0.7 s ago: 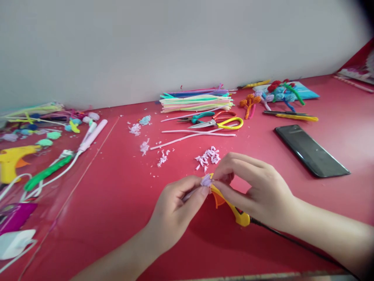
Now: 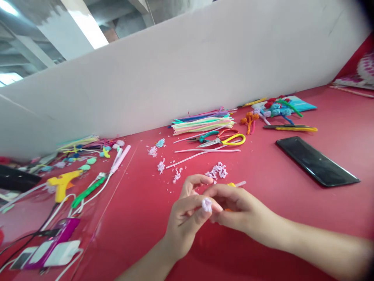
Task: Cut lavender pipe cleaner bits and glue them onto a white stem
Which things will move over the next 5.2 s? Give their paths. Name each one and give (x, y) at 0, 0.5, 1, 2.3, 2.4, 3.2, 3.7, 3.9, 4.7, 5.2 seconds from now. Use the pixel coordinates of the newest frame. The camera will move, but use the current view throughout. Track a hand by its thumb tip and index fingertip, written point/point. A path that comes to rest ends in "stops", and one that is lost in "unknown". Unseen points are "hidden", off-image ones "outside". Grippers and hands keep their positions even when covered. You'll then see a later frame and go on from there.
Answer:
lavender pipe cleaner flower on a pale stem: (207, 205) (208, 197) (209, 193) (216, 201) (216, 201) (211, 205) (209, 194) stops
left hand: (210, 207)/(223, 212) (207, 202)/(222, 210) (206, 198)/(211, 214) (216, 206)/(209, 223) (215, 205)/(210, 223) (209, 209)/(223, 204) (213, 204)/(213, 191) (208, 202)/(209, 187) (211, 202)/(212, 201) (210, 200)/(212, 202)
right hand: (211, 213)/(205, 212) (215, 211)/(223, 220) (228, 212)/(225, 212) (223, 200)/(225, 203) (222, 199)/(224, 201) (215, 216)/(212, 215) (215, 209)/(213, 215) (216, 209)/(215, 215) (220, 210)/(216, 214) (220, 213)/(219, 217)

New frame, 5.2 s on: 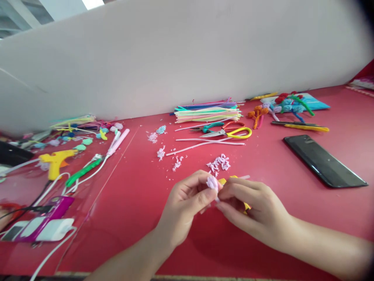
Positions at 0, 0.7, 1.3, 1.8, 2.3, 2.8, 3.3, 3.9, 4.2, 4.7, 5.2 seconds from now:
lavender pipe cleaner flower on a pale stem: (213, 185) (221, 191) (221, 192) (224, 197) (223, 196) (221, 193) (222, 191) (224, 195) (224, 195) (218, 202) (218, 206)
left hand: (216, 189)/(217, 192) (223, 193)/(221, 200) (224, 195)/(221, 200) (225, 200)/(226, 207) (225, 196)/(225, 206) (225, 196)/(222, 202) (222, 194)/(224, 195) (218, 198)/(223, 201) (222, 199)/(225, 202) (217, 204)/(223, 202) (220, 215)/(228, 197)
right hand: (224, 204)/(223, 208) (232, 191)/(226, 192) (229, 190)/(227, 192) (235, 194)/(230, 198) (233, 192)/(229, 199) (234, 192)/(228, 195) (238, 189)/(233, 189) (231, 199)/(228, 195) (232, 201)/(226, 198) (227, 209)/(216, 192) (220, 212)/(216, 215)

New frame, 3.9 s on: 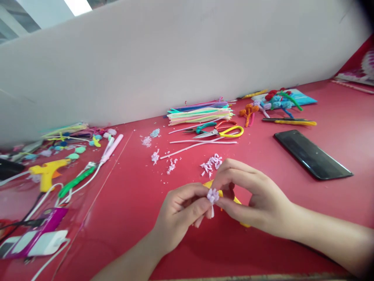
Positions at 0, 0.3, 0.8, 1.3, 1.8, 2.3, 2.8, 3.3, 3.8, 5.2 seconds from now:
lavender pipe cleaner flower on a pale stem: (213, 197) (213, 196) (207, 204) (207, 208) (209, 209) (208, 208) (209, 212) (207, 195) (209, 189) (211, 189)
left hand: (208, 199)/(213, 202) (211, 200)/(215, 203) (206, 206)/(211, 204) (209, 217)/(215, 199) (212, 216)/(217, 200) (211, 216)/(220, 203) (212, 220)/(217, 204) (205, 198)/(217, 196) (203, 191)/(211, 191) (206, 193)/(212, 192)
right hand: (219, 200)/(215, 197) (221, 201)/(214, 199) (217, 210)/(205, 194) (209, 214)/(206, 217) (210, 213)/(207, 215) (209, 222)/(208, 222) (210, 223)/(207, 224) (230, 199)/(220, 202) (227, 196)/(219, 197) (223, 189)/(226, 194)

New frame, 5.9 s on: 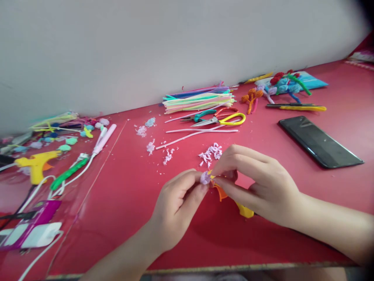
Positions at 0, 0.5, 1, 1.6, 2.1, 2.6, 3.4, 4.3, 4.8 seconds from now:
lavender pipe cleaner flower on a pale stem: (205, 179) (207, 181) (208, 178) (197, 179) (206, 183) (209, 183) (210, 183) (210, 191) (206, 186)
left hand: (204, 185)/(208, 194) (207, 188)/(213, 195) (204, 185)/(209, 201) (199, 183)/(209, 178) (207, 191)/(204, 211) (211, 193)/(211, 206) (210, 187)/(206, 210) (208, 196)/(214, 208) (205, 192)/(214, 211)
right hand: (222, 181)/(215, 181) (221, 184)/(214, 184) (224, 187)/(214, 190) (221, 185)/(210, 181) (226, 190)/(217, 190) (221, 184)/(215, 186) (220, 182)/(219, 187) (225, 192)/(214, 186) (222, 195)/(215, 193)

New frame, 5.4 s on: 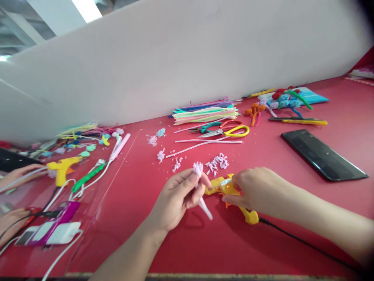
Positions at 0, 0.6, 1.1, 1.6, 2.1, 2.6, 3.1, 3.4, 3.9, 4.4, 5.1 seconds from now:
lavender pipe cleaner flower on a pale stem: (198, 170) (167, 151) (197, 162) (200, 165) (200, 165) (200, 165) (199, 165) (194, 161) (186, 155) (190, 159) (195, 161)
yellow hot glue gun: (229, 187) (219, 170) (251, 159) (249, 164) (250, 164) (250, 163) (250, 171) (251, 166) (226, 188) (221, 190) (221, 190)
left hand: (198, 175)/(208, 186) (169, 157)/(177, 163) (198, 166)/(204, 175) (200, 169)/(206, 179) (200, 170)/(207, 179) (200, 169)/(208, 179) (199, 172)/(201, 180) (193, 165)/(198, 177) (186, 163)/(190, 168) (189, 166)/(195, 174) (192, 167)/(202, 174)
right hand: (225, 194)/(245, 194) (232, 178)/(230, 176) (244, 174)/(240, 177) (238, 174)/(248, 184) (239, 173)/(252, 186) (239, 172)/(256, 186) (234, 182)/(238, 185) (235, 179)/(234, 179) (226, 197)/(250, 209) (210, 171)/(208, 173) (207, 173)/(204, 176)

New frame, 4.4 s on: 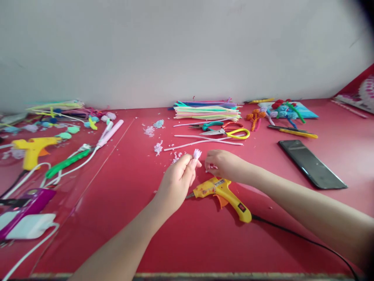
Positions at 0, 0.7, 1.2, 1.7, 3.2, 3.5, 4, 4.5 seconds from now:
lavender pipe cleaner flower on a pale stem: (197, 155) (202, 157) (200, 156) (203, 160) (205, 164) (202, 168) (205, 179) (205, 180)
left hand: (196, 161)/(200, 170) (199, 162)/(208, 171) (197, 161)/(205, 169) (203, 164)/(209, 179) (205, 172)/(203, 183) (199, 174)/(204, 184) (199, 186)/(209, 173) (197, 186)/(208, 174)
right hand: (210, 169)/(208, 171) (215, 170)/(211, 173) (213, 158)/(216, 161) (215, 163)/(218, 168) (216, 167)/(215, 170) (226, 161)/(224, 160) (218, 187)/(209, 175) (218, 186)/(212, 178)

